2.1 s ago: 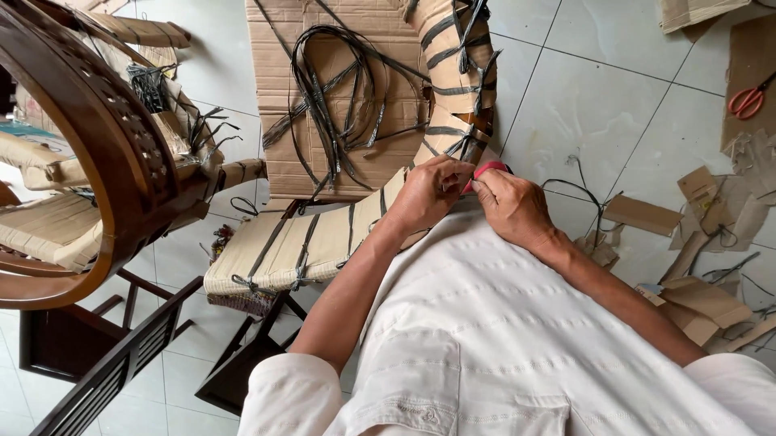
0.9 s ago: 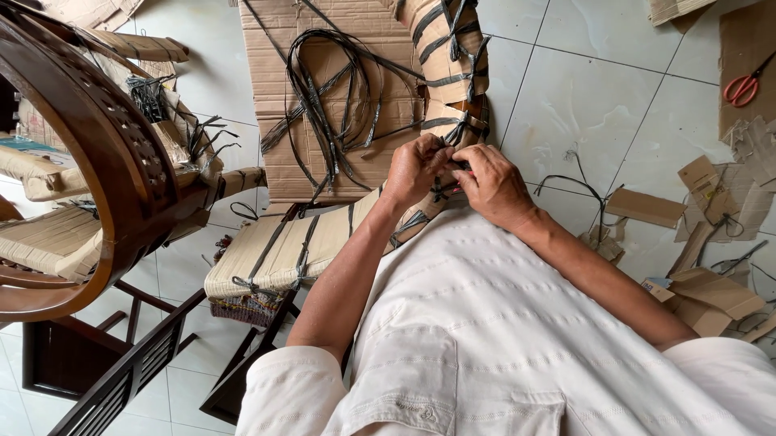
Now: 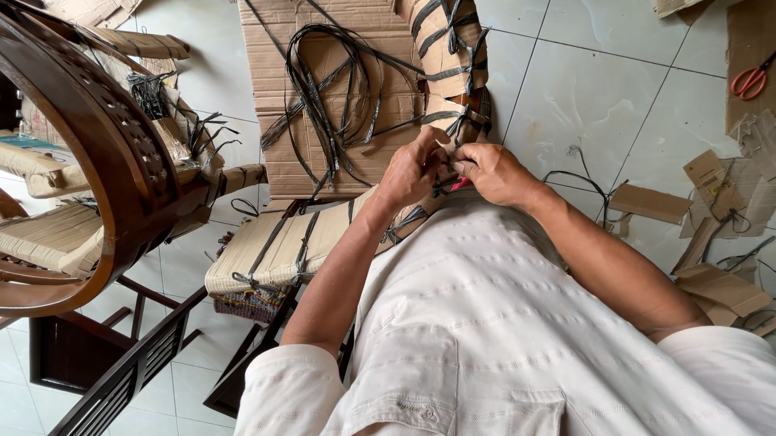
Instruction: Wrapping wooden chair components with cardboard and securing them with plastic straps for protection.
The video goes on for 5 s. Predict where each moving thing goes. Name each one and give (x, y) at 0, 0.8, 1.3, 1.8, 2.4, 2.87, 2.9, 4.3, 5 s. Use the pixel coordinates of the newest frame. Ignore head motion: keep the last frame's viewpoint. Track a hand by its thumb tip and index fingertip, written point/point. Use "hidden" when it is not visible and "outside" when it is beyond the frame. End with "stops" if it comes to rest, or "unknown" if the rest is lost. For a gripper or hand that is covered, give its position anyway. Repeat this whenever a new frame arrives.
left hand: (439, 156)/(446, 141) (445, 166)/(450, 159) (447, 137)/(444, 144) (451, 136)/(446, 145) (448, 136)/(444, 144) (442, 138)/(441, 125) (440, 139)/(441, 123) (424, 160)/(419, 159) (328, 221)/(320, 228)
right hand: (457, 167)/(454, 170) (460, 156)/(457, 164) (455, 160)/(459, 162) (452, 163)/(450, 160) (456, 165)/(448, 159) (457, 169)/(454, 169) (456, 169)/(453, 168) (475, 159)/(479, 167) (529, 144)/(524, 144)

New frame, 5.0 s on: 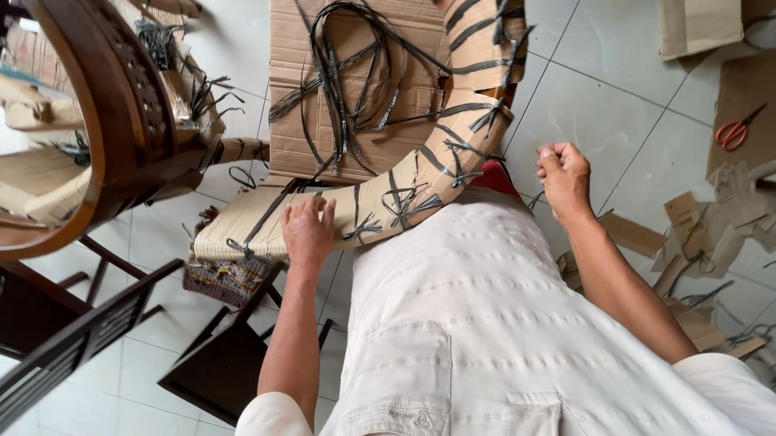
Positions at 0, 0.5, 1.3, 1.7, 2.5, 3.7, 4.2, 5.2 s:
long black plastic strap: hidden hidden (369, 107) (376, 119) (358, 76) (362, 196) (356, 189) (352, 190)
left hand: (335, 201)/(325, 207) (335, 189)/(336, 201) (320, 196)/(314, 200) (314, 199)/(309, 203) (322, 196)/(317, 198) (380, 200)/(382, 201) (352, 184)/(352, 186) (354, 188)/(364, 193)
right hand: (547, 152)/(541, 152) (510, 103)/(509, 93) (380, 84)/(379, 88) (392, 105)/(379, 107) (360, 114)/(359, 112) (360, 194)/(360, 193) (368, 182)/(371, 200) (359, 194)/(367, 204)

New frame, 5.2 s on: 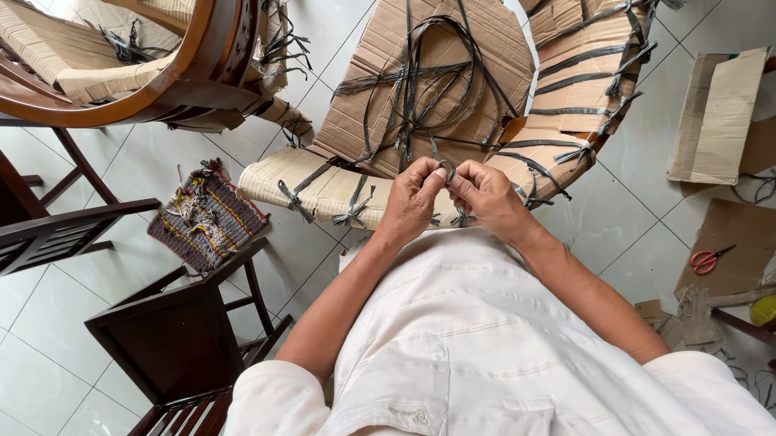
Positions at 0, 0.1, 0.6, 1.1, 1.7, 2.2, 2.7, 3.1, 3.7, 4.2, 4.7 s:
long black plastic strap: (446, 170) (449, 171) (452, 181) (450, 178) (450, 177) (460, 176) (456, 175) (453, 170) (450, 172) (451, 174) (458, 188)
left hand: (445, 170)/(451, 178) (447, 174)/(449, 182) (456, 185)/(449, 191) (454, 183)/(450, 183) (447, 174)/(447, 176) (455, 184)/(454, 178) (460, 184)/(456, 183) (455, 181)/(453, 178) (447, 174)/(452, 176) (454, 171)/(461, 173) (455, 184)/(462, 196)
right hand: (448, 177)/(449, 189) (449, 178)/(451, 190) (455, 175)/(451, 182) (459, 176)/(459, 158) (463, 175)/(458, 168) (469, 165)/(470, 169) (460, 166)/(463, 167) (454, 163)/(458, 167) (457, 157)/(456, 168) (441, 182)/(438, 154) (457, 180)/(465, 185)

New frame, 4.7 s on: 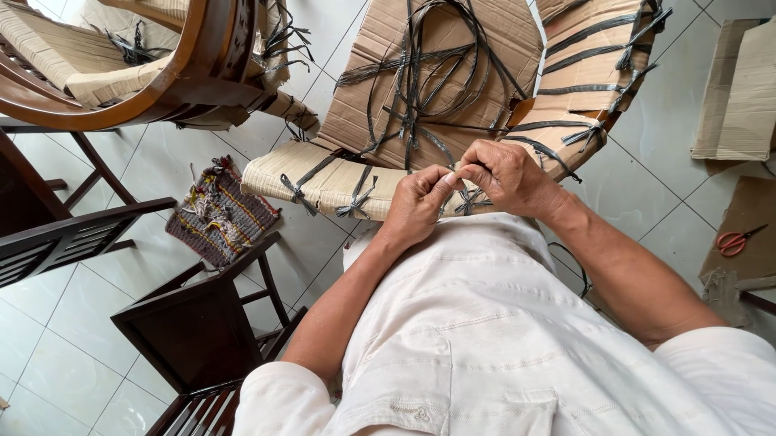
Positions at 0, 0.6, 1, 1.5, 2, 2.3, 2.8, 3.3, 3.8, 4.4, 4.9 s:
long black plastic strap: (458, 176) (469, 169) (470, 165) (463, 159) (440, 148) (459, 159) (439, 152) (435, 154) (441, 158) (445, 164) (450, 164)
left hand: (456, 172)/(464, 184) (459, 169)/(467, 178) (454, 171)/(462, 182) (452, 166)/(460, 176) (422, 158)/(433, 166) (447, 165)/(455, 174) (442, 159)/(442, 162) (434, 155)/(438, 160) (457, 159)/(457, 161) (453, 172)/(448, 170) (459, 171)/(452, 166)
right hand: (457, 167)/(466, 173) (482, 144)/(495, 152) (491, 135)/(498, 158) (469, 151)/(464, 138) (533, 111)/(536, 131) (472, 145)/(471, 139) (449, 161)/(438, 151) (446, 163)/(447, 155) (447, 159)/(444, 168) (451, 153)/(445, 152) (457, 164)/(455, 151)

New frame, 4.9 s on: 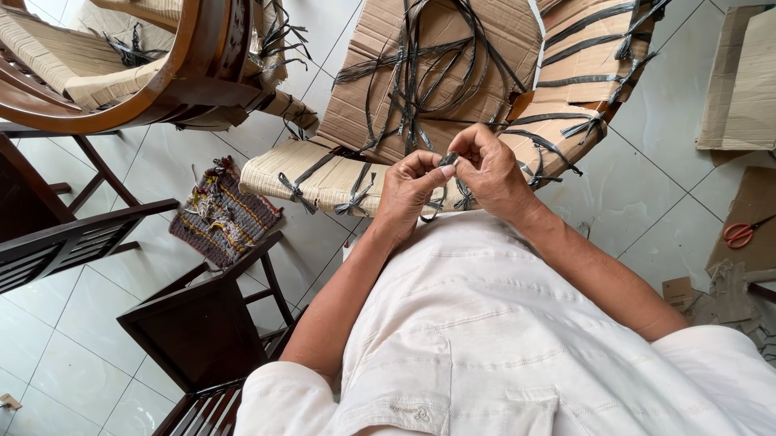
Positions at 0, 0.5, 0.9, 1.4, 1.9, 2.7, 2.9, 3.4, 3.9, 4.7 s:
long black plastic strap: (447, 160) (446, 160) (445, 156) (447, 154) (447, 152) (456, 173) (459, 171) (446, 162) (443, 161) (476, 186)
left hand: (456, 167)/(449, 162) (452, 168)/(451, 159) (449, 164)/(445, 161) (445, 162)/(443, 160) (440, 158)/(439, 158) (448, 174)/(454, 182) (450, 176)/(457, 181) (433, 170)/(442, 175) (431, 166)/(440, 173) (458, 190)/(464, 202)
right hand: (454, 160)/(452, 146) (452, 148)/(451, 150) (456, 145)/(457, 149) (455, 140)/(455, 145) (459, 132)/(452, 135) (459, 157)/(469, 165) (470, 150)/(481, 161) (503, 122)/(486, 124) (465, 144)/(458, 124) (501, 168)/(507, 181)

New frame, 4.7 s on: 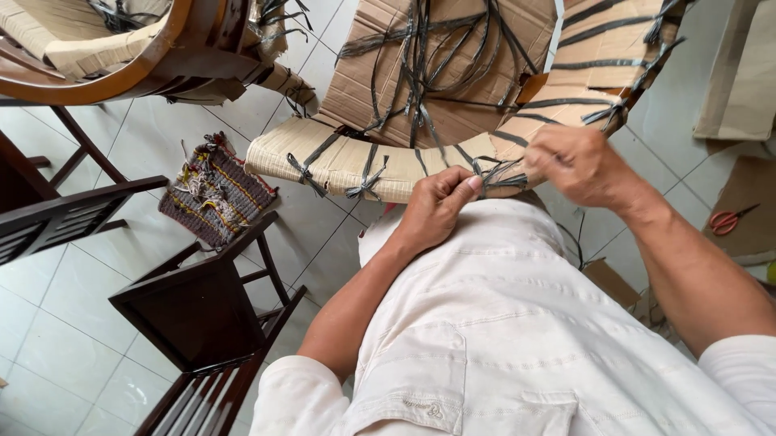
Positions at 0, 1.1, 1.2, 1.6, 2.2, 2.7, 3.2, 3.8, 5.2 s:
long black plastic strap: (497, 171) (524, 85) (490, 70) (388, 104) (392, 119) (396, 125) (390, 118) (410, 121) (405, 176)
left hand: (480, 174)/(485, 187) (350, 114)/(353, 113) (365, 100)/(369, 107) (379, 121)/(379, 123) (392, 137)/(388, 143) (398, 143)/(391, 148) (396, 135)/(386, 137) (402, 144)/(401, 150) (396, 186)/(404, 181)
right hand: (525, 152)/(529, 166) (763, 59)/(738, 72) (740, 100)/(707, 105) (484, 258)/(479, 253) (407, 239)/(407, 233) (383, 209)/(383, 216) (369, 196)/(360, 213) (383, 216)/(373, 221) (412, 182)/(412, 179)

